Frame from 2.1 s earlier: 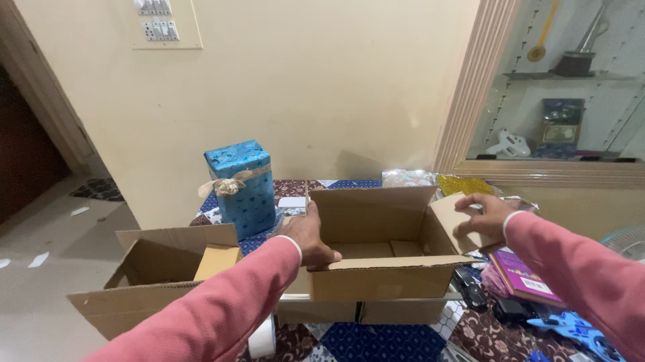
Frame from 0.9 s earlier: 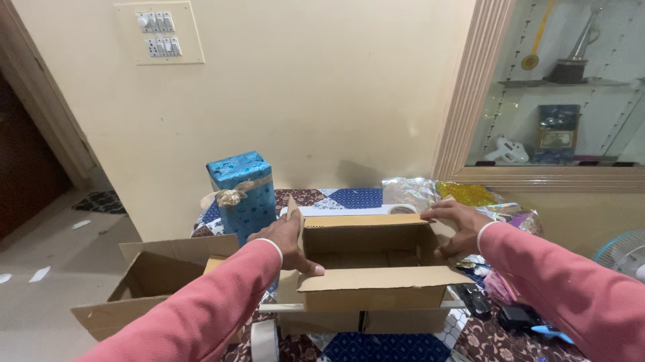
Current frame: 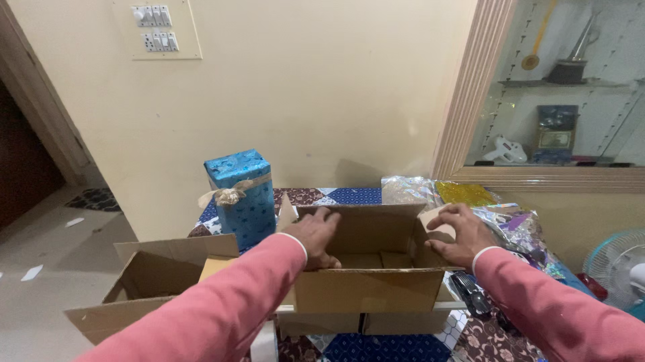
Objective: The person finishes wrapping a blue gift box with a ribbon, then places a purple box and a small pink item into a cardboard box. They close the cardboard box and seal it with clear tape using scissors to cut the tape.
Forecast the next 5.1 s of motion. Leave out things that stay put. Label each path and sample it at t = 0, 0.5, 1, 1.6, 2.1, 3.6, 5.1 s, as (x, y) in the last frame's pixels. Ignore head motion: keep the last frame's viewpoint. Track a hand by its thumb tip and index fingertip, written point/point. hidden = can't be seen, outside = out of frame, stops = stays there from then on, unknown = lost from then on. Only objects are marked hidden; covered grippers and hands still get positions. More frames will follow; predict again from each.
open brown cardboard box: (365, 261) (356, 258) (362, 252) (359, 251) stops
purple book: (524, 271) (524, 271) (524, 271) (524, 271) (524, 271) (534, 273) (490, 220)
left hand: (334, 268)/(335, 216) (314, 268)/(316, 204) (307, 255)/(302, 209) (302, 194)/(299, 194) (408, 308)/(411, 291) (539, 303)/(521, 280) (501, 213)/(484, 231)
right hand: (429, 246)/(433, 232) (426, 261)/(428, 226) (428, 255)/(430, 221) (474, 250)/(484, 226) outside/(484, 345) (560, 293)/(553, 287) (535, 233)/(522, 243)

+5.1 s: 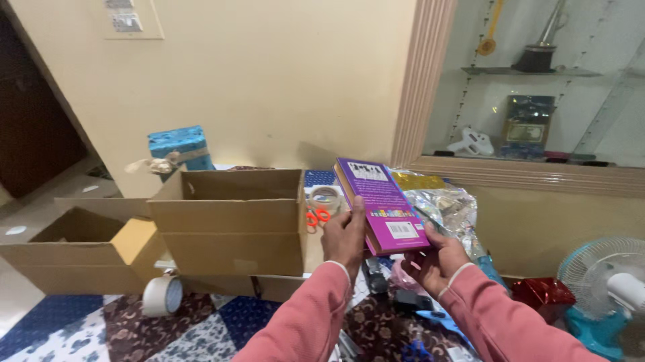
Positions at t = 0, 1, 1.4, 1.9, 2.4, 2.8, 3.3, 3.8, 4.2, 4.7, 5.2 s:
open brown cardboard box: (234, 221) (249, 225) (244, 223) (244, 236) (263, 233) (255, 226) (252, 226) (256, 233) (262, 233) (266, 236) (260, 235)
purple book: (381, 206) (211, 137) (155, 155) (171, 168) (177, 165) (57, 162) (142, 185) (213, 200) (217, 186) (238, 220) (249, 227)
left hand: (362, 196)/(362, 215) (214, 220)/(219, 205) (212, 220)/(212, 219) (216, 250)/(212, 241) (216, 239)/(201, 202) (214, 240)/(192, 203) (211, 248)/(200, 194) (211, 249)/(207, 195) (215, 247)/(199, 205) stops
right hand: (429, 223)/(416, 233) (286, 138)/(301, 117) (250, 147)/(237, 129) (258, 136)/(230, 139) (250, 170)/(263, 147) (200, 189)/(190, 173) (240, 228)/(226, 209) (269, 207)/(286, 189) (280, 185)/(285, 170) (289, 206)/(285, 201) (294, 212)/(311, 209)

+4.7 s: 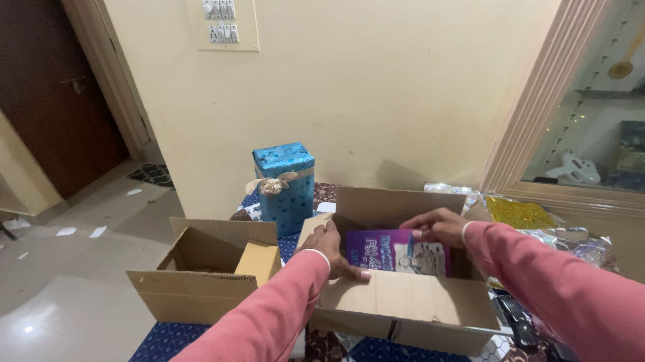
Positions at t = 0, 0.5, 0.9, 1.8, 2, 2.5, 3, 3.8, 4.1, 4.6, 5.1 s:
open brown cardboard box: (403, 267) (395, 266) (393, 266) (397, 273) (403, 281) (404, 285) (406, 283) (416, 248) (421, 244) (395, 255) (403, 262)
purple book: (397, 254) (381, 255) (383, 264) (382, 272) stops
left hand: (369, 282)/(326, 224) (370, 284)/(329, 227) (369, 286)/(329, 230) (371, 295)/(325, 240) (377, 304)/(329, 230) (374, 309)/(331, 224) (330, 276)/(338, 238) (331, 218)/(353, 163) (333, 219)/(353, 160) (314, 236)/(331, 178) (329, 244)/(342, 196)
right hand: (416, 234)/(405, 227) (404, 237)/(418, 234) (423, 263)/(426, 264) (486, 275)/(502, 262) (495, 284)/(518, 263) (483, 304)/(489, 288) (486, 309)/(490, 292) (492, 267)/(497, 253) (499, 265)/(505, 247) (477, 268)/(493, 259) (493, 274)/(504, 263)

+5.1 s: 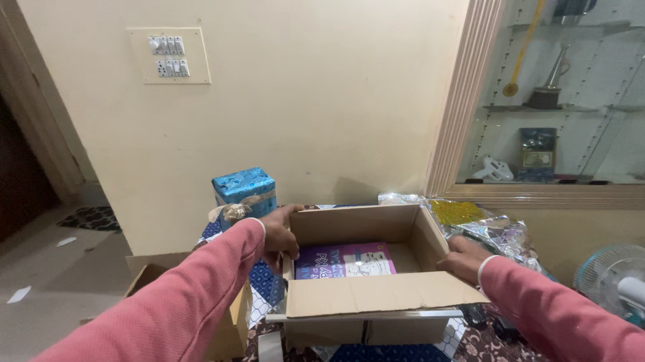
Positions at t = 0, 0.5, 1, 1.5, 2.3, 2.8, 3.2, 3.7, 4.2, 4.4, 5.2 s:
open brown cardboard box: (365, 261) (361, 252) (352, 266) (354, 262) (361, 261) stops
small pink plastic bundle: (497, 297) (497, 297) (497, 297) (497, 297) (497, 297) (497, 297) (498, 297) (489, 295) (496, 238) (475, 212) (385, 212)
left hand: (297, 255)/(305, 210) (301, 245)/(303, 198) (295, 255)/(300, 229) (304, 248)/(298, 237) (479, 243)/(479, 241) (492, 276)/(495, 276) (486, 291)/(488, 289) (496, 323)/(497, 314) (497, 254)/(485, 251) (470, 227)/(450, 221) (367, 222)/(363, 215)
right hand: (439, 264)/(447, 254) (435, 264)/(443, 255) (429, 271)/(430, 268) (441, 271)/(438, 269) (565, 298)/(552, 289) (566, 298)/(555, 291) (505, 296)/(491, 286) (490, 301)/(486, 293) (499, 235)/(490, 226) (478, 201)/(469, 194) (392, 199)/(395, 201)

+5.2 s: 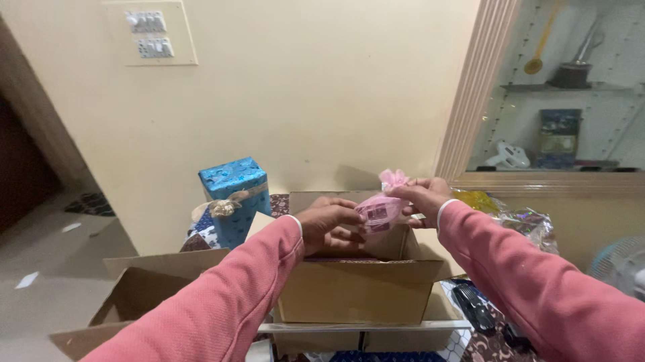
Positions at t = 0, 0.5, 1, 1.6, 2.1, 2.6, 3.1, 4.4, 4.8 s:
small pink plastic bundle: (381, 209) (376, 230) (395, 245) (420, 264) (409, 277) (416, 254) (405, 307) (417, 288) (421, 280)
left hand: (362, 220)/(358, 211) (365, 209)/(367, 220) (396, 236)/(388, 241) (359, 218)/(359, 205) (352, 224)/(358, 222) (363, 227)/(367, 222) (357, 229)/(372, 217) (361, 231)/(366, 229) (357, 210)/(367, 212)
right hand: (391, 192)/(395, 193) (399, 232)/(395, 228) (414, 247)/(420, 243) (437, 272)/(443, 263) (435, 294)/(454, 290) (435, 265)/(452, 273) (422, 317)/(433, 310) (399, 317)/(422, 313) (416, 295)/(434, 291)

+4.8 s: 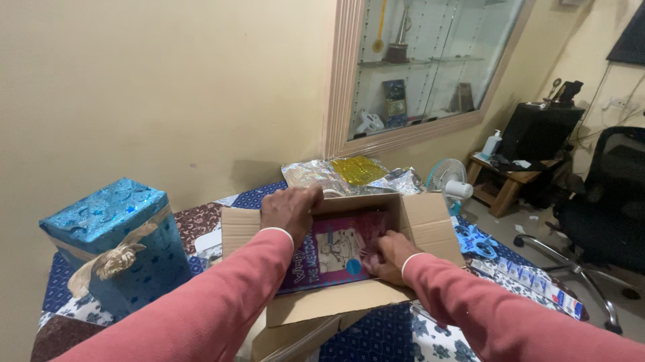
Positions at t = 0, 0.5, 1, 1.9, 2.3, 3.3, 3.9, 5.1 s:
open brown cardboard box: (341, 257) (332, 256) (331, 257) (337, 246) (337, 250) (352, 247) (346, 247) (343, 246)
small pink plastic bundle: (373, 247) (367, 235) (362, 239) (370, 242) hidden hidden hidden hidden
left hand: (305, 203)/(315, 202) (307, 206)/(311, 202) (291, 222)/(297, 209) (328, 291)/(303, 279) (323, 285)/(299, 284) (350, 316)/(310, 264) (290, 283)/(283, 254) (303, 258)/(290, 240)
right hand: (372, 261)/(382, 252) (369, 255)/(368, 216) (365, 261)/(363, 256) (376, 271)/(350, 234) (383, 266)/(358, 242) (401, 270)/(363, 237) (385, 238)/(382, 225) (402, 232)/(395, 210)

